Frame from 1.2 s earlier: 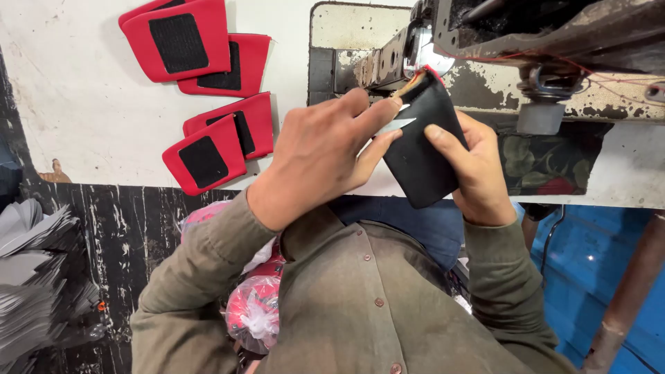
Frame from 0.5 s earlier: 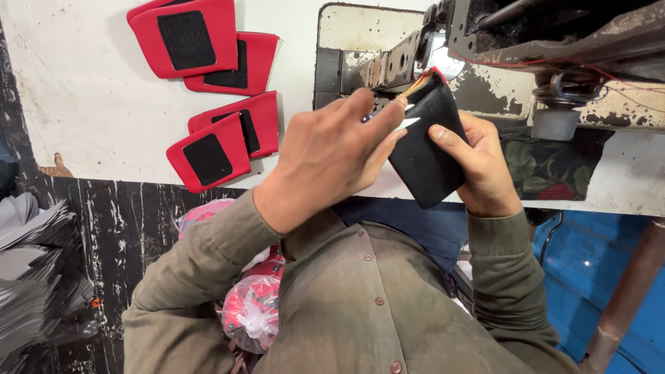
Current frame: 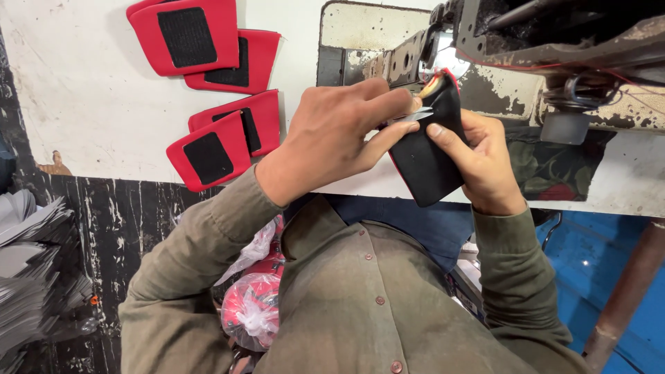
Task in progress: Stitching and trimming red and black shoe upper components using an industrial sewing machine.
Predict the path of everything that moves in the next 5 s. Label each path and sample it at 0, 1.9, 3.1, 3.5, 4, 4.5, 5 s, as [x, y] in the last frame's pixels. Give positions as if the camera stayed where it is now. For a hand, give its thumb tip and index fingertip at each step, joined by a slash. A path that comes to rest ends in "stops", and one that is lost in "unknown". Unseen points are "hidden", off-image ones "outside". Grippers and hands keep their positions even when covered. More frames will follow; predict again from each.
red and black shoe upper piece: [428, 145] [388, 253] [361, 200] [317, 174] [323, 162] [320, 151] [318, 153]
purple thread snips: [405, 115] [347, 216] [313, 182] [268, 152] [301, 157] [309, 167] [307, 165]
left hand: [411, 128]/[402, 111] [371, 219]/[373, 212] [334, 173]/[332, 167] [288, 145]/[286, 146] [314, 155]/[297, 131] [318, 164]/[305, 141] [317, 162]/[303, 139]
right hand: [435, 130]/[422, 119] [619, 140]/[601, 105] [458, 176]/[448, 182] [567, 176]/[541, 183] [486, 174]/[477, 162] [340, 159]/[325, 136] [341, 163]/[338, 120]

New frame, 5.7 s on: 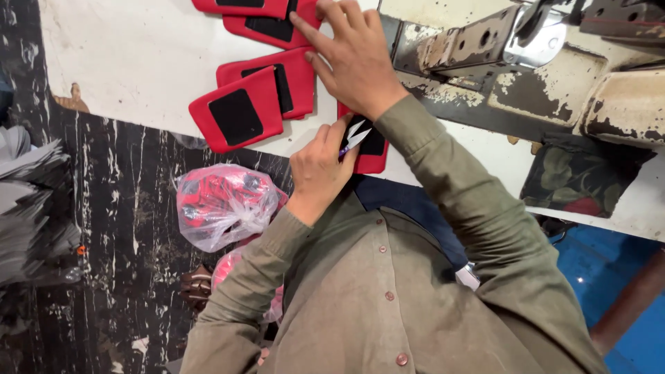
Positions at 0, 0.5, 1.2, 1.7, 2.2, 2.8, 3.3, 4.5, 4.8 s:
red and black shoe upper piece: [368, 143] [372, 144] [436, 146] stops
purple thread snips: [350, 142] [352, 140] [425, 124] [491, 104] [530, 78] [537, 84] [424, 171] [439, 165] [438, 161]
small metal bobbin: hidden hidden hidden [536, 53] [536, 53] [539, 58] [630, 179] [481, 165] [478, 162]
shiny metal bobbin cover: [540, 39] [540, 39] [529, 47] hidden hidden hidden hidden hidden hidden
red piece with black patch: [275, 25] [285, 31] [297, 27] stops
left hand: [353, 146]/[348, 118] [356, 146]/[349, 115] [436, 122]/[438, 85] [466, 115]/[497, 85] [497, 105]/[545, 70] [505, 97]/[549, 67] [448, 148]/[462, 132] [474, 174]/[477, 156] [471, 173]/[476, 153]
right hand: [313, 56]/[296, 15] [323, 52]/[311, 30] [544, 58]/[541, 67] outside/[617, 55] [629, 86]/[596, 103] [539, 76]/[552, 65] [660, 180]/[594, 173] [527, 64]/[551, 40] [533, 58]/[541, 45]

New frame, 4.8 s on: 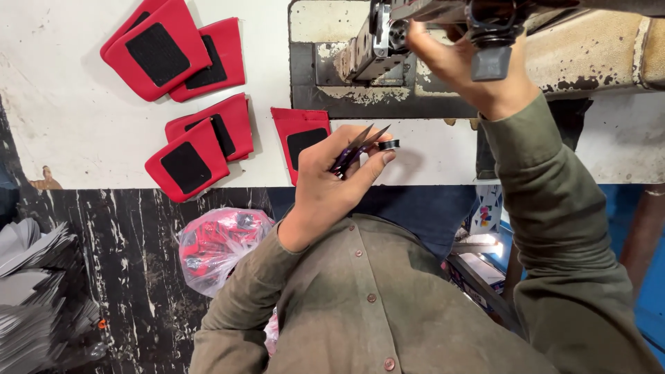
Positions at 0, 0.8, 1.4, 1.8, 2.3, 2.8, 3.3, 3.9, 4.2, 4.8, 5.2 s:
purple thread snips: [353, 152] [345, 170] [358, 139] [281, 129] [333, 167] [331, 165] [293, 137] [296, 115] [360, 119] [413, 120] [429, 168]
small metal bobbin: [388, 144] [393, 152] [428, 160] [475, 148] [425, 139] [369, 138] [336, 120] [338, 106] [402, 103] hidden hidden
shiny metal bobbin cover: hidden [435, 172] [433, 177] [444, 169] [460, 160] [457, 169] hidden hidden hidden hidden hidden
left hand: [386, 156]/[384, 136] [380, 161]/[383, 139] [375, 142]/[370, 136] [287, 113]/[286, 107] [318, 156]/[329, 125] [379, 153]/[369, 125] [341, 129]/[333, 111] [318, 103]/[339, 94] [396, 112]/[414, 97] [395, 105]/[407, 79] [386, 144]/[390, 128]
right hand: [417, 38]/[423, 25] [395, 160]/[395, 142] [438, 160]/[423, 161] [491, 150]/[469, 154] [428, 148]/[438, 140] [420, 150]/[422, 153] [514, 134]/[511, 143] [497, 129]/[491, 118] [418, 104]/[409, 106] [442, 47]/[435, 53] [415, 149]/[399, 145]

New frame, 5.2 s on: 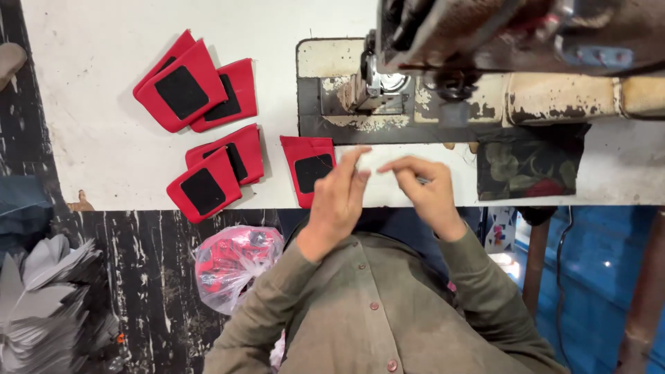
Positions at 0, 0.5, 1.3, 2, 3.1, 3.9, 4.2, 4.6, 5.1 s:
red and black shoe upper piece: [309, 168] [309, 168] [309, 168] [309, 168] [333, 197] [358, 200] [353, 196] [346, 202] [408, 119]
purple thread snips: [419, 189] [445, 247] [500, 149] stops
shiny metal bobbin cover: hidden hidden hidden [370, 111] [382, 92] [382, 92] [382, 92] [382, 92] hidden
left hand: [366, 169]/[370, 155] [464, 263]/[458, 254] [509, 197]/[506, 189] [313, 172]/[308, 160] [300, 173]/[299, 171] [308, 194]/[317, 191] [300, 190]/[310, 187] [290, 187]/[300, 185] [353, 115]/[350, 80]
right hand: [396, 171]/[382, 169] [494, 201]/[477, 189] [531, 275]/[515, 265] [411, 98]/[394, 95] [338, 183]/[338, 177] [448, 116]/[454, 112] [402, 105]/[407, 96] [412, 154]/[413, 123] [523, 113]/[516, 115]

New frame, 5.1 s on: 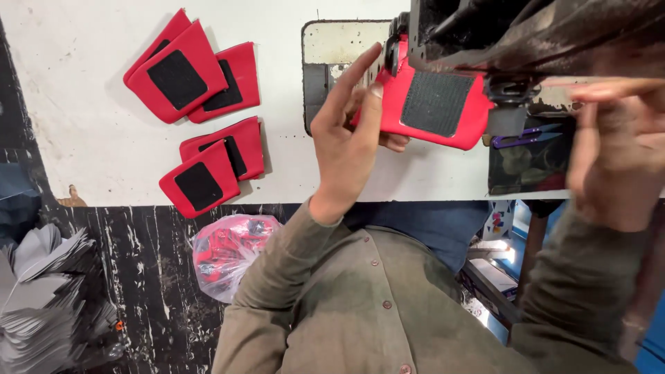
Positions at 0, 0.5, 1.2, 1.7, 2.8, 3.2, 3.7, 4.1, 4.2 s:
red and black shoe upper piece: [432, 102] [416, 109] [411, 106] [411, 104] [400, 91] [396, 90] [383, 74] [381, 34] [380, 34]
left hand: [374, 96]/[373, 54] [391, 90]/[385, 49] [386, 92]/[373, 57] [376, 127]/[370, 89] [373, 109]/[373, 63] [374, 105]/[371, 60] [375, 83]/[370, 41] [374, 69]/[376, 29] [371, 68]/[376, 28]
right hand: [579, 102]/[568, 103] [435, 98]/[445, 85] [437, 89]/[437, 76] [441, 87]/[436, 70] [462, 98]/[473, 85] [421, 91]/[443, 73] [423, 74]/[430, 62] [431, 80]/[429, 53] [431, 79]/[431, 54]

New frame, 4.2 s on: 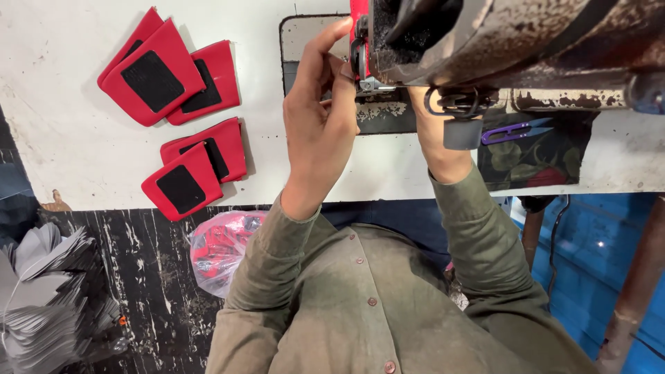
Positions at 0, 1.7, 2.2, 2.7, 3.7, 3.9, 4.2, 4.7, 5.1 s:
red and black shoe upper piece: [359, 31] [322, 18] [317, 26] [335, 32] [307, 122] [322, 116] stops
purple thread snips: [514, 132] [514, 132] [514, 132] [514, 132] [514, 132] [498, 142] [499, 129] [337, 250] [262, 220]
left hand: [345, 73]/[346, 32] [356, 66]/[359, 37] [350, 53]/[353, 35] [313, 30]/[328, 19] [338, 178]/[344, 160] [358, 235]/[378, 223] [384, 270]/[411, 248] [355, 196]/[389, 209] [283, 201]/[291, 172]

